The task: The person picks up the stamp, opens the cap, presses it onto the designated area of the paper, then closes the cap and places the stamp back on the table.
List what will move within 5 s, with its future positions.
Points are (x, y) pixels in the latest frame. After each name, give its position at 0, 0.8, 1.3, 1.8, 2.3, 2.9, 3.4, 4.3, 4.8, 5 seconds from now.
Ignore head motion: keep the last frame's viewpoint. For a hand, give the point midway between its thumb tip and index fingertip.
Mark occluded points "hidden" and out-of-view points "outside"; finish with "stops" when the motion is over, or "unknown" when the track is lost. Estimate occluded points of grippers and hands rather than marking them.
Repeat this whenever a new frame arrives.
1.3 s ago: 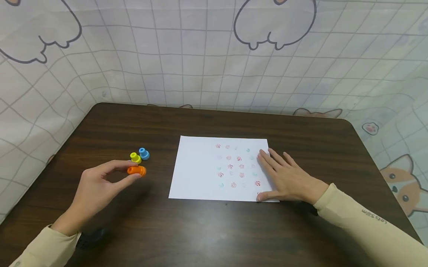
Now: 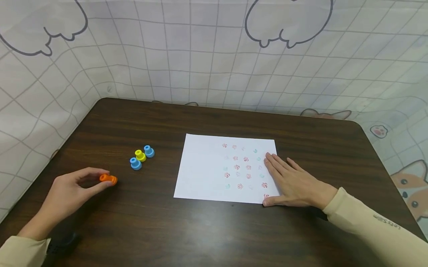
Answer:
left hand: (113, 177) (115, 176) (116, 175) (115, 172) (114, 171) (111, 170) (110, 162) (144, 146) (151, 147) (152, 146)

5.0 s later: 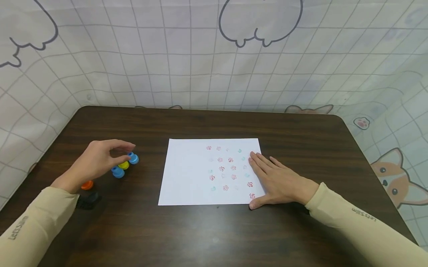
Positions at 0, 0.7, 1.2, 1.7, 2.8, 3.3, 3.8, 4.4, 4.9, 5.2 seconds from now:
blue stamp: (132, 157) (132, 157) (135, 155) (135, 154) (150, 151) (165, 153) (179, 150) (187, 145) (199, 141) (205, 142)
blue stamp cap: (134, 161) (134, 161) (137, 159) (137, 158) (152, 155) (168, 156) (181, 155) (190, 150) (201, 147) (208, 148)
left hand: (134, 153) (139, 151) (140, 152) (139, 154) (155, 150) (168, 150) (179, 148) (188, 144) (200, 140) (205, 140)

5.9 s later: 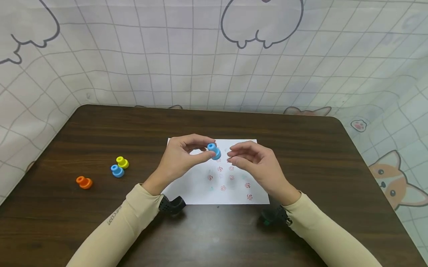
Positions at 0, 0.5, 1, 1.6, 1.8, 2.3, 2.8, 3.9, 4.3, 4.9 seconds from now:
blue stamp: (213, 150) (216, 152) (216, 153) (221, 156) (221, 156) (221, 156) (223, 156) stops
blue stamp cap: (216, 155) (219, 157) (220, 158) (225, 161) (226, 161) (226, 161) (227, 161) stops
left hand: (214, 148) (216, 150) (216, 151) (220, 155) (220, 155) (221, 155) stops
right hand: (231, 154) (226, 160) (224, 160) (223, 161) (223, 160) (224, 160) stops

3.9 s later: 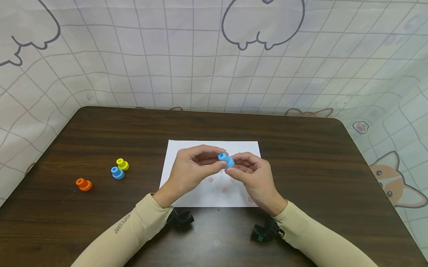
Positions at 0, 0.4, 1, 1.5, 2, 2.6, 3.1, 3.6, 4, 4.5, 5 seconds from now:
blue stamp: (225, 159) (225, 160) (226, 159) (226, 159) (225, 157) (223, 155) (224, 156) (230, 161) (232, 167) (235, 177) (238, 186)
blue stamp cap: (229, 164) (229, 164) (231, 164) (230, 163) (231, 163) (235, 158) (243, 151) (255, 142) (259, 140) stops
left hand: (224, 158) (224, 159) (225, 158) (225, 158) (224, 156) (222, 154) (222, 155) (229, 160) (231, 165) (234, 176) (238, 185)
right hand: (226, 163) (227, 164) (227, 163) (227, 164) (228, 163) (231, 159) (241, 152) (252, 144) (255, 142) stops

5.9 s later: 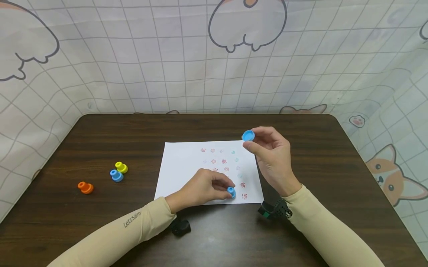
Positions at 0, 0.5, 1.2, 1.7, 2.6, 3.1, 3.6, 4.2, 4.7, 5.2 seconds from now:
blue stamp: (231, 192) (232, 195) (232, 196) (232, 195) (231, 195) (235, 192) (227, 181) (212, 168) (209, 167) (209, 166)
blue stamp cap: (248, 136) (248, 136) (247, 136) (248, 136) (248, 136) (249, 135) (247, 137) (240, 142) (230, 151) (224, 159)
left hand: (232, 190) (233, 193) (233, 194) (233, 193) (233, 194) (237, 190) (228, 181) (213, 167) (209, 167) (208, 164)
right hand: (246, 138) (246, 138) (245, 139) (245, 139) (246, 139) (247, 138) (244, 140) (237, 145) (228, 153) (223, 161)

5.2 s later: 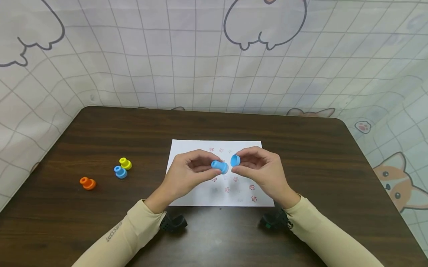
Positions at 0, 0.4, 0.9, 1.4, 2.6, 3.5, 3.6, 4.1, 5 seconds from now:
blue stamp: (220, 167) (218, 164) (220, 166) (221, 166) (221, 167) (221, 167) (222, 167) (221, 167) (214, 160)
blue stamp cap: (235, 161) (232, 166) (231, 167) (230, 168) (230, 169) (230, 168) (230, 168) (229, 169) (222, 162)
right hand: (234, 162) (230, 167) (229, 169) (227, 170) (227, 170) (227, 170) (227, 170) (227, 171) (232, 166)

